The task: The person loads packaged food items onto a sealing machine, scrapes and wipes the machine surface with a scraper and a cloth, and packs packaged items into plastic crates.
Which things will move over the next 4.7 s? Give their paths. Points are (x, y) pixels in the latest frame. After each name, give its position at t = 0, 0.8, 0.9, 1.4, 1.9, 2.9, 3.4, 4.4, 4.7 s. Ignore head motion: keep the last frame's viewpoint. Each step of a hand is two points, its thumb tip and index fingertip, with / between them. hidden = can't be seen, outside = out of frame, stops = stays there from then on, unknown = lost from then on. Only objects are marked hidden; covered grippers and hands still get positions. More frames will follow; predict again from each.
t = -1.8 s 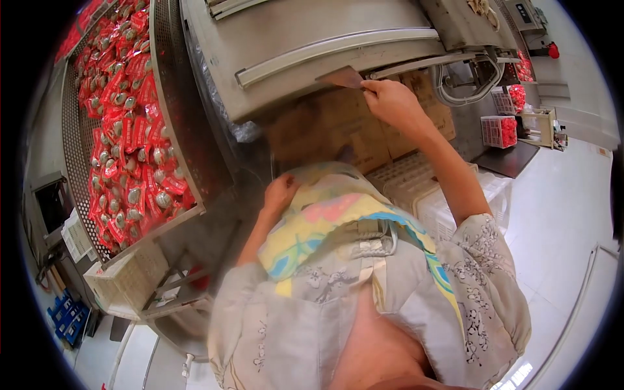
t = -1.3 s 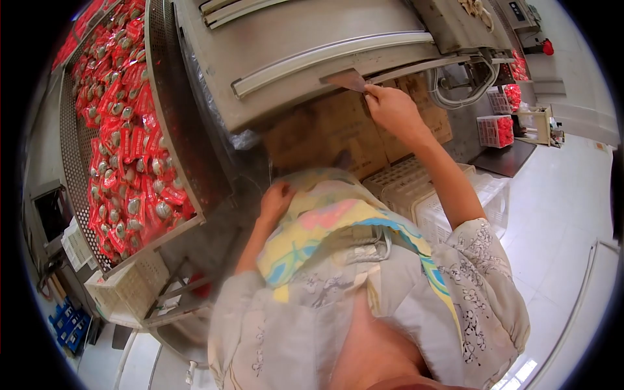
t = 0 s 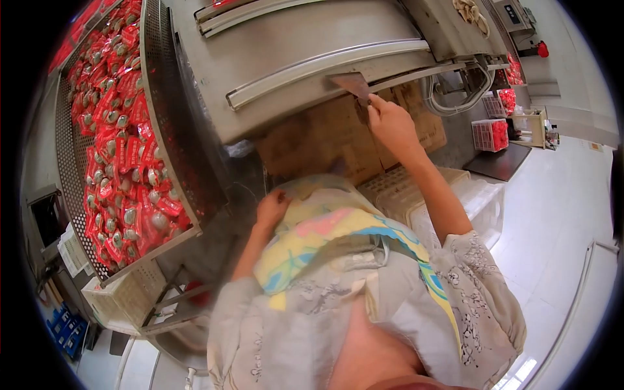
metal scraper with wooden handle: (356, 87) (350, 108) (368, 101) (500, 48) (478, 19) (483, 24) stops
cream wiping cloth: (472, 15) (472, 15) (472, 15) (472, 15) (472, 15) (453, 99) (361, 97) (351, 109) (366, 75)
left hand: (289, 199)/(283, 194) (291, 195)/(285, 191) (295, 193)/(288, 188) (339, 150)/(332, 149) (376, 124)/(368, 126) (315, 179)/(308, 178) (313, 199)/(307, 199) (298, 198)/(295, 200) (296, 193)/(293, 194)
right hand: (369, 110)/(369, 99) (370, 140)/(369, 125) (389, 131)/(388, 115) (501, 63)/(503, 62) (486, 33)/(487, 28) (465, 94)/(466, 84) (352, 98)/(369, 85) (362, 95)/(361, 87) (362, 91)/(363, 73)

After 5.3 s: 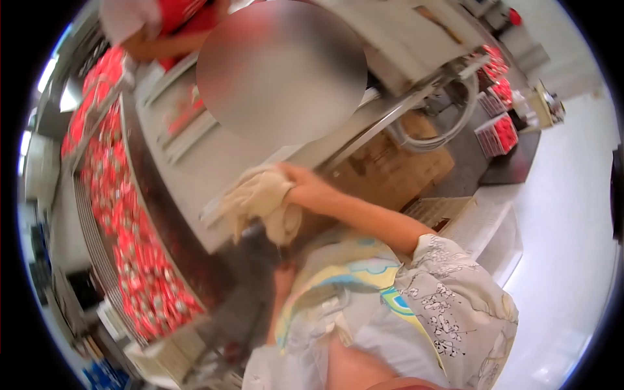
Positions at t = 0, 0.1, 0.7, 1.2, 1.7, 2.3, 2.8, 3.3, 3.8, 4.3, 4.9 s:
cream wiping cloth: (261, 202) (328, 94) (387, 42) (416, 20) stops
empty white plastic crate: (487, 239) (487, 239) (487, 239) (487, 239) (487, 239) (483, 263) (489, 258) (520, 235) (527, 170) (533, 142) (523, 115)
left hand: (293, 263)/(293, 263) (301, 251)/(300, 252) (355, 215)/(347, 212) (430, 274)/(439, 249) (418, 262)/(417, 251) (438, 241)/(438, 233) (493, 240)/(481, 217) (529, 208)/(523, 213) (531, 144)/(529, 148) (537, 116)/(529, 117) (523, 76)/(520, 68)
right hand: (276, 195)/(265, 175) (355, 105)/(355, 76) (391, 167)/(383, 165) (444, 246)/(416, 230) (468, 306)/(454, 301) (460, 298)/(455, 292) (466, 298)/(460, 292) (505, 282)/(499, 284) (540, 196)/(535, 200) (550, 160)/(545, 162) (542, 122)/(538, 122)

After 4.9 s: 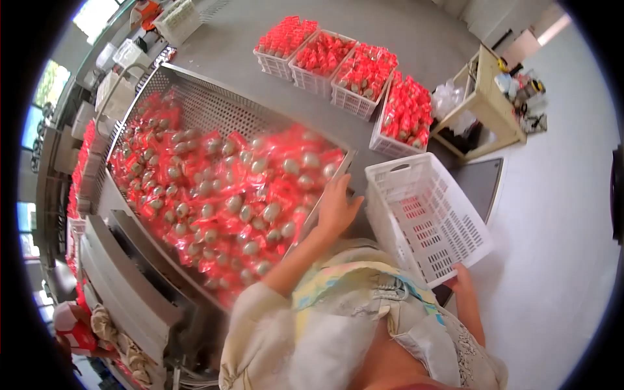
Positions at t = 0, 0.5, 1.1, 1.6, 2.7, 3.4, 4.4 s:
empty white plastic crate: (427, 216) (365, 128) (263, 99) (258, 94) stops
left hand: (361, 200)/(348, 176) (355, 157)/(346, 132) (356, 172)/(348, 152) (358, 156)/(353, 132) (353, 175)/(345, 138) (439, 176)/(440, 172) (447, 185)/(437, 180)
right hand: (453, 266)/(450, 253) (389, 125)/(390, 125) (292, 98)/(292, 101) (429, 212)/(429, 217) (386, 301)/(382, 300) (415, 248)/(406, 247) (407, 254)/(400, 246)

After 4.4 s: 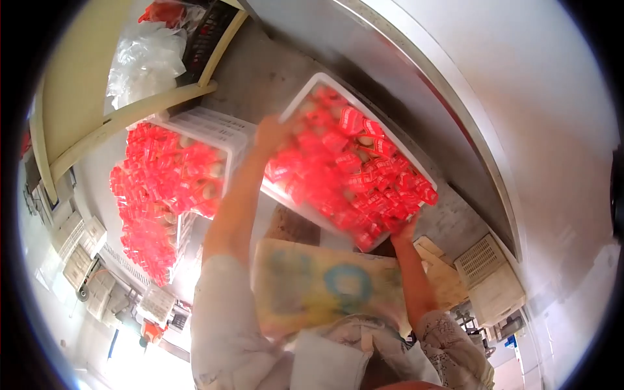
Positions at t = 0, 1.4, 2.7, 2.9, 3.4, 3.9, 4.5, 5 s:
white crate of red packets: (346, 166) (437, 320) (487, 337) (484, 329) (491, 322) (492, 316) stops
left hand: (303, 117)/(288, 130) (467, 359)/(462, 330) (514, 346)/(514, 343) (508, 337)/(508, 333) (510, 335)/(508, 331) (496, 332)/(495, 327) (498, 332)/(498, 327) (502, 331)/(496, 328)
right hand: (420, 212)/(403, 201) (447, 354)/(437, 339) (465, 362)/(465, 356) (470, 354)/(468, 348) (488, 341)/(484, 337) (501, 334)/(498, 331) stops

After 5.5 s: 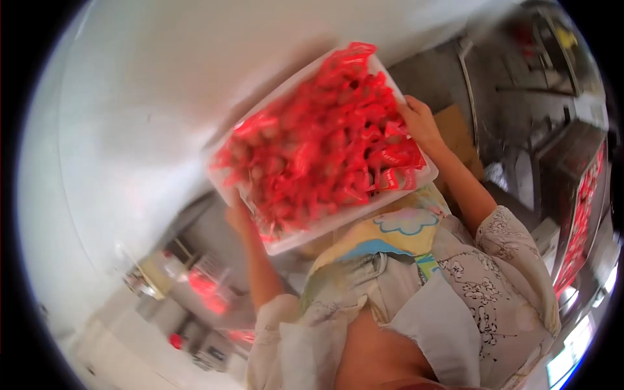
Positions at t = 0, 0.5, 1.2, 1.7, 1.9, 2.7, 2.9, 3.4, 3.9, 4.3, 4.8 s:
white crate of red packets: (322, 148) (319, 132) (312, 124) (307, 162) stops
small handful of red packets: hidden hidden hidden hidden hidden hidden hidden (259, 217) (252, 233) (250, 237) (307, 322)
large handful of red packets: hidden hidden hidden hidden hidden hidden hidden (256, 166) (236, 168) (222, 165) (224, 224)
left hand: (233, 185)/(246, 200) (217, 209)/(229, 200) (320, 264)/(318, 265) (294, 244)/(248, 257) (273, 240)/(244, 243) (276, 230)/(247, 228) (267, 213)/(240, 214) (258, 226)/(251, 219) (254, 243)/(247, 239) (255, 248)/(246, 245) (317, 321)/(306, 325)
right hand: (398, 102)/(397, 108) (397, 95)/(397, 102) (390, 103)/(398, 103) (236, 204)/(208, 197) (231, 174)/(206, 177) (239, 185)/(217, 200) (236, 179)/(225, 205) (242, 194)/(243, 206) (219, 197)/(220, 200) (209, 196)/(203, 199) (237, 265)/(230, 272)

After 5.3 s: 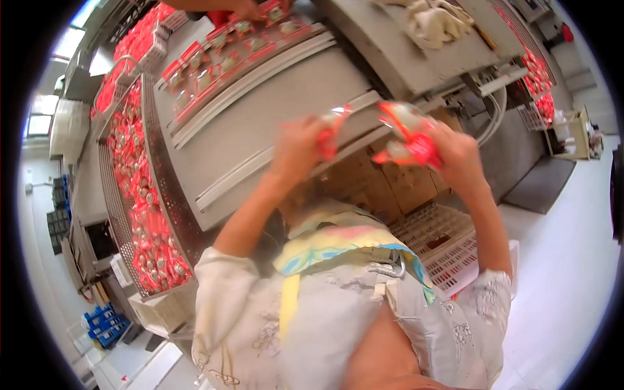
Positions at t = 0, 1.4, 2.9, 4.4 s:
large handful of red packets: (409, 136) (315, 102) stops
red and clear food packet: hidden (222, 118) (197, 140) (194, 138)
left hand: (322, 141)/(329, 127) (217, 127)/(219, 125) (187, 146)/(193, 150) (217, 132)/(225, 136)
right hand: (425, 147)/(424, 128) (230, 111)/(224, 99) (195, 124)/(202, 122) (230, 115)/(238, 119)

